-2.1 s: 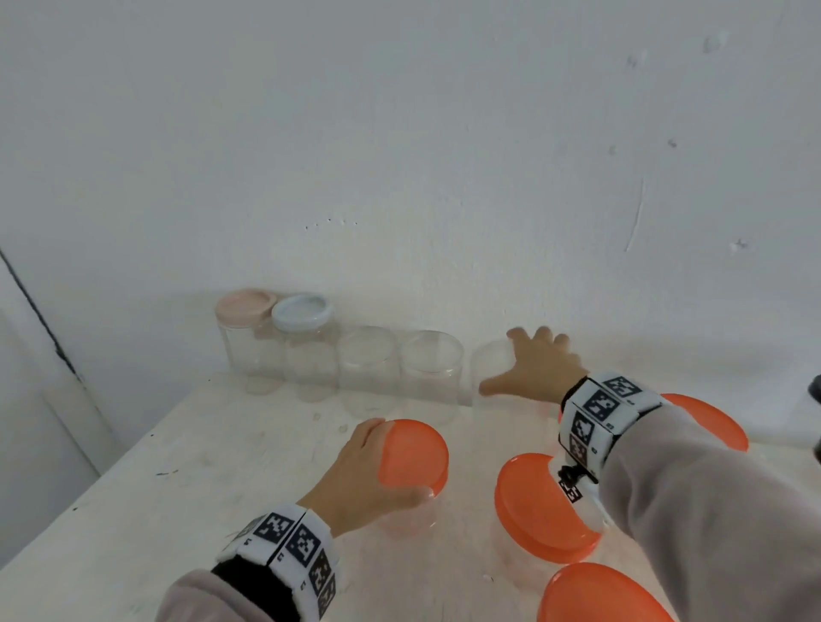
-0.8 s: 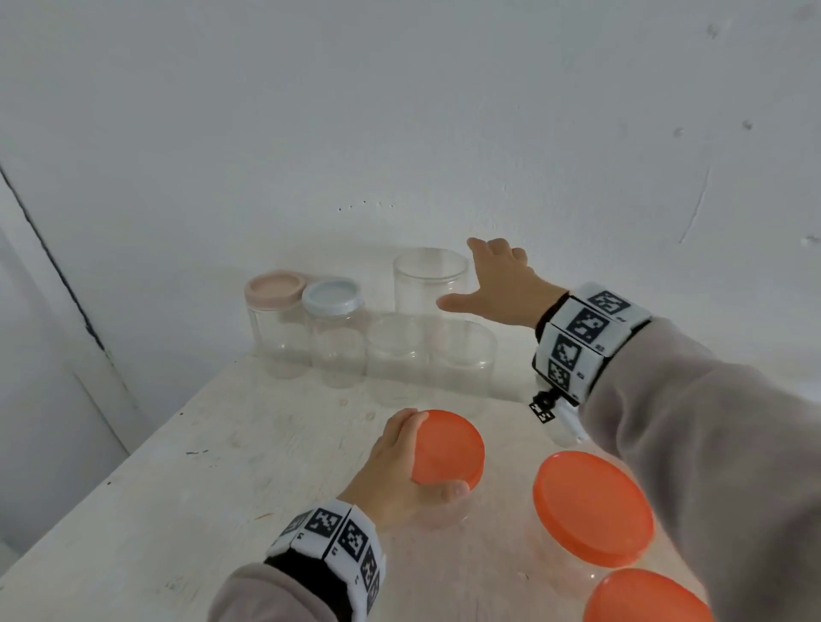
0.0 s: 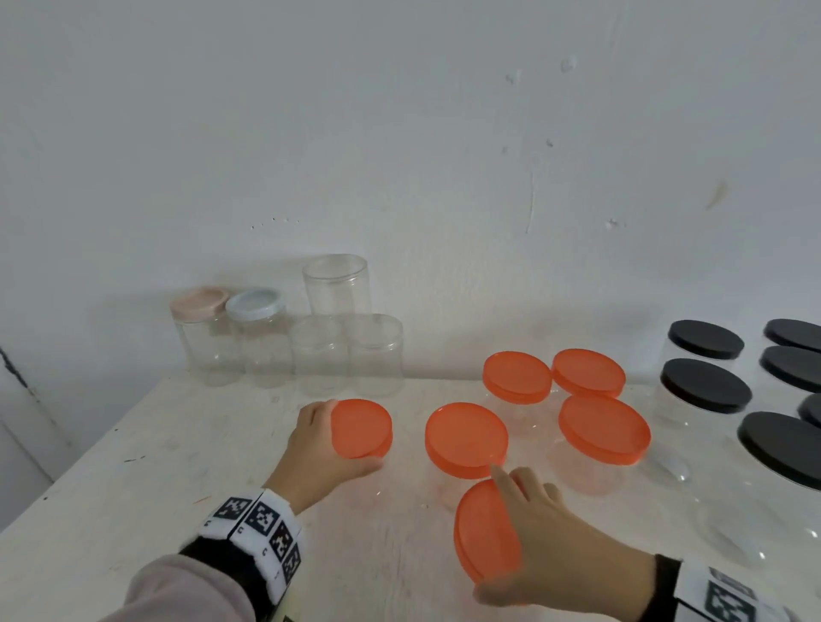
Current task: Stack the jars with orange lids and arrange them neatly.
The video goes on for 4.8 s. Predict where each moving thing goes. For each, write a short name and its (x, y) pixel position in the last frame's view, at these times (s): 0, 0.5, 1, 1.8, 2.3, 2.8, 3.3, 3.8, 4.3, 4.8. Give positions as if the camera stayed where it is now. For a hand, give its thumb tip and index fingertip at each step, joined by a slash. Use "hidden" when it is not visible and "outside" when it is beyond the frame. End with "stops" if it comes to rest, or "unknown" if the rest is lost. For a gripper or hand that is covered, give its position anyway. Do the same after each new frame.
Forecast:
orange-lidded jar: (361, 445) (454, 389) (477, 405) (467, 410) (450, 395) (440, 333) (440, 321) stops
orange-lidded jar: (500, 545) (581, 406) (532, 349) (524, 344) (525, 344) (514, 335) (517, 324) (501, 318) stops
orange-lidded jar: (466, 457) (466, 457) (466, 457) (468, 476) (449, 459) (438, 388) (438, 371) (433, 368) stops
orange-lidded jar: (516, 392) (516, 392) (516, 392) (527, 387) (520, 385) (507, 376) (507, 365) (494, 359) stops
left hand: (383, 461)/(339, 397) (483, 407)/(424, 328) (508, 420)/(451, 339) (490, 490)/(431, 402) (471, 469)/(434, 410) (465, 394)/(426, 352) (462, 370)/(410, 342) (455, 373)/(405, 345) (443, 369)/(404, 343) (552, 399)/(532, 368)
right hand: (471, 597)/(482, 458) (552, 427)/(588, 342) (514, 339)/(553, 301) (501, 388)/(574, 354) (488, 389)/(562, 372) (483, 377)/(552, 349) (480, 364)/(544, 340) (469, 359)/(531, 336) (477, 361)/(537, 323) (693, 378)/(719, 336)

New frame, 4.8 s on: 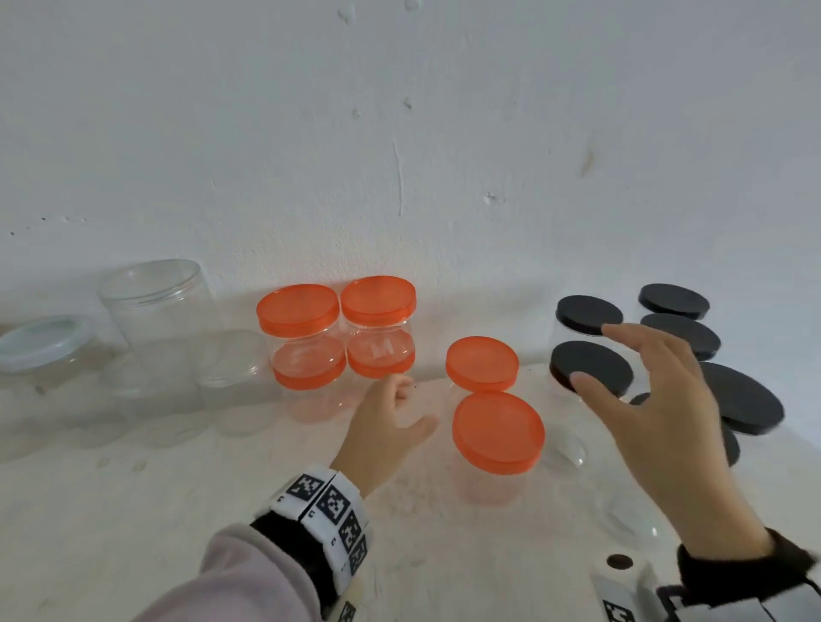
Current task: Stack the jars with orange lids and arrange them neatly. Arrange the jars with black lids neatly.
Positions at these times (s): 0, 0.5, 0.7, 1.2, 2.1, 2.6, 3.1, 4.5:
orange-lidded jar: (481, 376) (481, 376) (481, 376) (481, 376) (481, 383) (453, 365) (447, 363) hidden
orange-lidded jar: (496, 449) (508, 448) (506, 408) (508, 325) (484, 329) (453, 314) (448, 312) (481, 301)
black-lidded jar: (579, 403) (579, 403) (579, 403) (579, 403) (579, 403) (579, 403) (579, 403) (522, 323)
left hand: (439, 412)/(417, 376) (535, 469)/(477, 388) (533, 431)/(470, 360) (529, 332)/(468, 282) (512, 394)/(461, 361) (483, 363)/(414, 343) (467, 366)/(413, 354) (538, 322)/(515, 290)
right hand: (576, 376)/(598, 324) (637, 437)/(653, 398) (636, 439)/(651, 398) (634, 450)/(649, 406) (642, 443)/(643, 414) (650, 421)/(638, 412) (635, 432)/(642, 410) (640, 442)/(644, 414)

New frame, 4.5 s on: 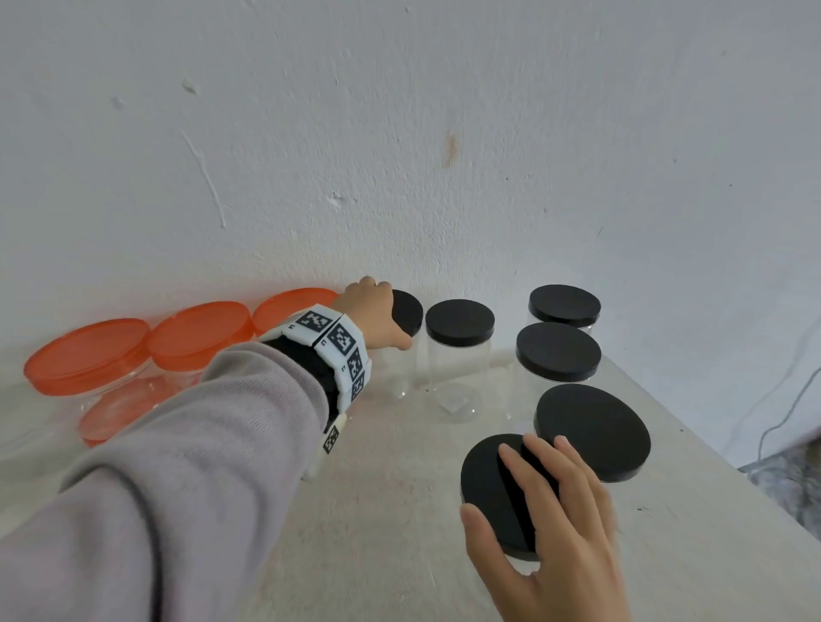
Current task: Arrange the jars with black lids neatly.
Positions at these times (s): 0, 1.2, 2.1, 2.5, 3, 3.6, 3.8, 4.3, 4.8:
black-lidded jar: (458, 357) (458, 357) (458, 357) (452, 338) (430, 322) stops
black-lidded jar: (396, 342) (378, 336) stops
black-lidded jar: (507, 528) (450, 470) (344, 435) stops
black-lidded jar: (561, 317) (561, 317) (561, 317) (561, 317) (561, 317) (561, 317) (561, 317) (550, 314) (511, 312)
black-lidded jar: (588, 445) (579, 471) (412, 417) stops
left hand: (407, 342)/(387, 304) (474, 491)/(457, 386) (366, 435)/(339, 358) (363, 436)/(341, 361) (365, 436)/(346, 363) (363, 435)/(351, 374) (364, 434)/(348, 381) (366, 437)/(347, 370) (366, 436)/(346, 366)
right hand: (469, 510)/(495, 461) (558, 490)/(595, 401) (442, 335)/(453, 305) (425, 341)/(458, 305) (414, 326)/(441, 290) (478, 289)/(511, 256) (532, 295)/(566, 264) (534, 315)/(560, 287) (499, 312)/(521, 280)

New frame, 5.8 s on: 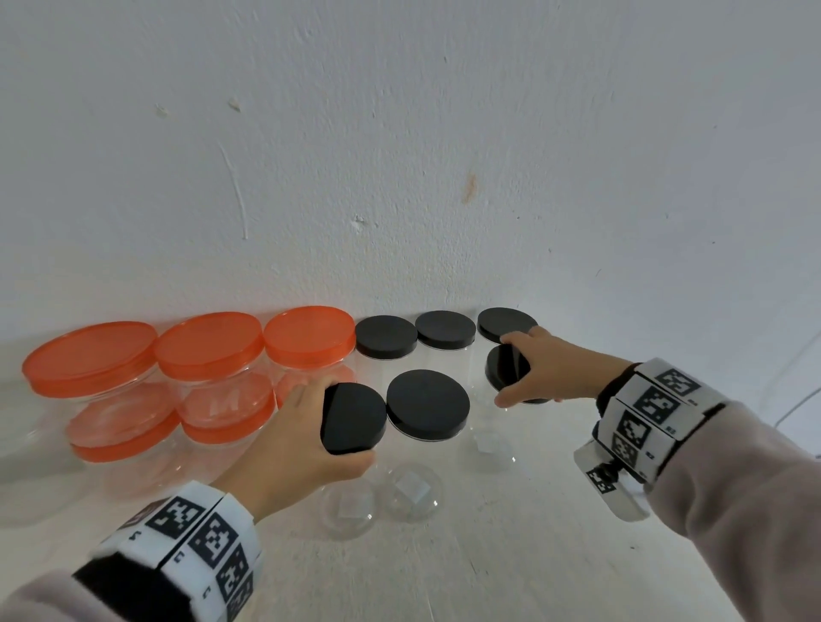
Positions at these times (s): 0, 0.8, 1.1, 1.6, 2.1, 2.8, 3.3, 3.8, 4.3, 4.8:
black-lidded jar: (350, 458) (351, 457) (351, 456) (352, 455) (352, 457) (352, 456) (352, 457) (406, 413) stops
black-lidded jar: (507, 405) (493, 405) (493, 405) (493, 405) (504, 401) (533, 391) (536, 388) (536, 388) (536, 388) (523, 390)
black-lidded jar: (421, 444) (421, 444) (421, 444) (421, 444) (421, 444) (421, 444) (421, 440) (470, 403) stops
left hand: (378, 462)/(361, 387) (377, 459)/(362, 390) (377, 459)/(362, 387) (375, 459)/(360, 387) (377, 456)/(358, 381) (377, 455)/(356, 384) (382, 454)/(358, 374) (435, 408)/(393, 357) stops
right hand: (495, 403)/(498, 345) (499, 312)/(521, 305) (490, 339)/(510, 315) (483, 334)/(511, 298) (487, 383)/(510, 363) (521, 372)/(539, 349) (404, 434)/(417, 380) (455, 386)/(470, 342) (484, 346)/(496, 313) (520, 380)/(527, 345)

